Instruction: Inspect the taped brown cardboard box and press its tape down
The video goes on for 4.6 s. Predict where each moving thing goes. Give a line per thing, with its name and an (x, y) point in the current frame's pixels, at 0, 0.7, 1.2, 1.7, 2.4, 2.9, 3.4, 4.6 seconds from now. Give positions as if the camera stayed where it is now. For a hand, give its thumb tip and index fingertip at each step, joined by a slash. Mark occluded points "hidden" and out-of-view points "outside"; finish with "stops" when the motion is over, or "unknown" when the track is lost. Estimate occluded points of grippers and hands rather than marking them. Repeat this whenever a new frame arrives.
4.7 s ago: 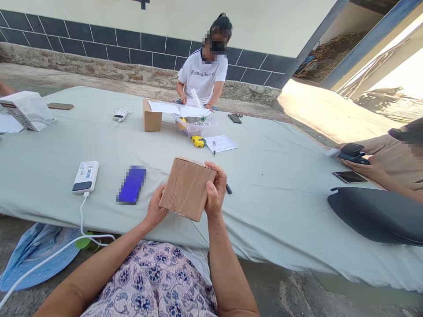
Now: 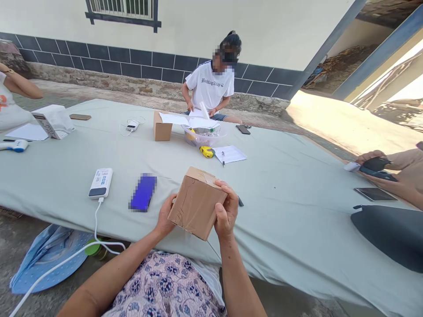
taped brown cardboard box: (198, 203) (198, 204) (197, 206) (203, 206) (199, 191) (201, 188) (200, 185) (205, 185)
left hand: (181, 207)/(179, 196) (180, 206)/(180, 196) (180, 207)/(179, 196) (183, 210)/(181, 195) (174, 198)/(178, 195) (189, 200)/(184, 183) (196, 199)/(187, 187) (180, 201)/(181, 198)
right hand: (217, 203)/(221, 188) (217, 203)/(220, 190) (214, 211)/(218, 197) (220, 231)/(225, 219) (218, 221)/(219, 211) (209, 205)/(217, 194) (208, 201)/(213, 193) (217, 207)/(218, 200)

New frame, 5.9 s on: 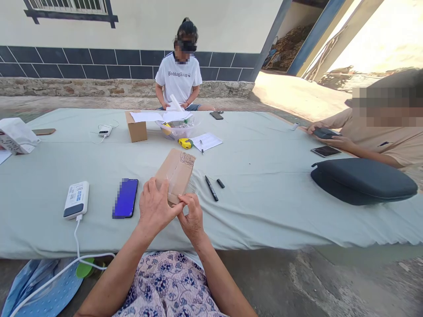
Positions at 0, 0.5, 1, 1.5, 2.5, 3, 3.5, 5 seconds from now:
taped brown cardboard box: (175, 176) (169, 174) (176, 184) (175, 182) (181, 180) (178, 180) (178, 180) (181, 193)
left hand: (178, 199)/(167, 183) (171, 196)/(159, 182) (156, 190)/(161, 192) (159, 192)/(160, 183) (157, 195)/(159, 189) (159, 197)/(159, 193) (160, 201)/(158, 193) (173, 212)/(162, 201)
right hand: (176, 204)/(177, 198) (174, 206)/(179, 191) (193, 200)/(191, 193) (194, 199)/(191, 193) (197, 199)/(197, 192) (196, 200)/(190, 193) (199, 193)/(195, 187) (186, 208)/(202, 181)

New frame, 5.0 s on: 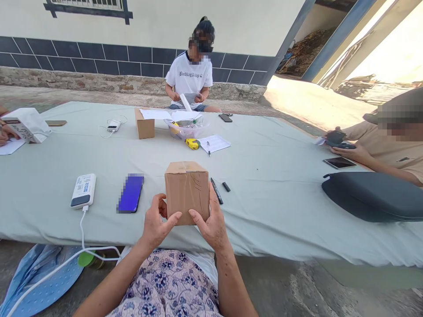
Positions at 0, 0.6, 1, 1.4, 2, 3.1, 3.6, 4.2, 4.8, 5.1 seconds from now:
taped brown cardboard box: (187, 193) (182, 193) (189, 194) (182, 201) (182, 199) (180, 184) (181, 183) (183, 184) (188, 199) (188, 204)
left hand: (178, 210)/(168, 199) (168, 203)/(167, 199) (178, 209)/(177, 205) (159, 196)/(148, 181) (177, 202)/(160, 189) (186, 211)/(164, 188) (180, 205)/(167, 187) (183, 210)/(170, 190) (173, 225)/(167, 196) (162, 215)/(162, 191)
right hand: (191, 208)/(210, 182) (196, 209)/(203, 186) (208, 204)/(206, 194) (200, 205)/(194, 200) (189, 206)/(192, 196) (186, 206)/(180, 200) (185, 206)/(175, 201) (180, 208)/(180, 199) (208, 199)/(217, 188) (224, 197)/(218, 193)

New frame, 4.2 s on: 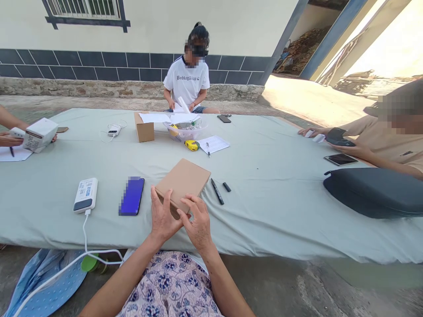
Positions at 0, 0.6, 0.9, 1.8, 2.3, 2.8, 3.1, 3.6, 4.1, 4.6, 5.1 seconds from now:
taped brown cardboard box: (183, 186) (189, 200) (189, 205) (173, 193) (182, 194) (185, 190) (187, 191) (187, 192) (185, 193) (177, 190) (175, 184)
left hand: (184, 211)/(171, 191) (174, 227)/(167, 197) (163, 216)/(163, 193) (137, 192)/(146, 184) (145, 193)/(156, 188) (164, 201)/(154, 185) (175, 201)/(159, 185) (177, 200)/(157, 186) (168, 198)/(156, 185) (156, 196)/(146, 184) (148, 193)/(140, 185)
right hand: (181, 209)/(180, 200) (209, 199)/(217, 188) (224, 197)/(218, 193) (208, 204)/(205, 194) (213, 205)/(216, 195) (209, 200)/(212, 198) (200, 202)/(215, 192) (199, 201)/(212, 195) (212, 200)/(211, 195) stops

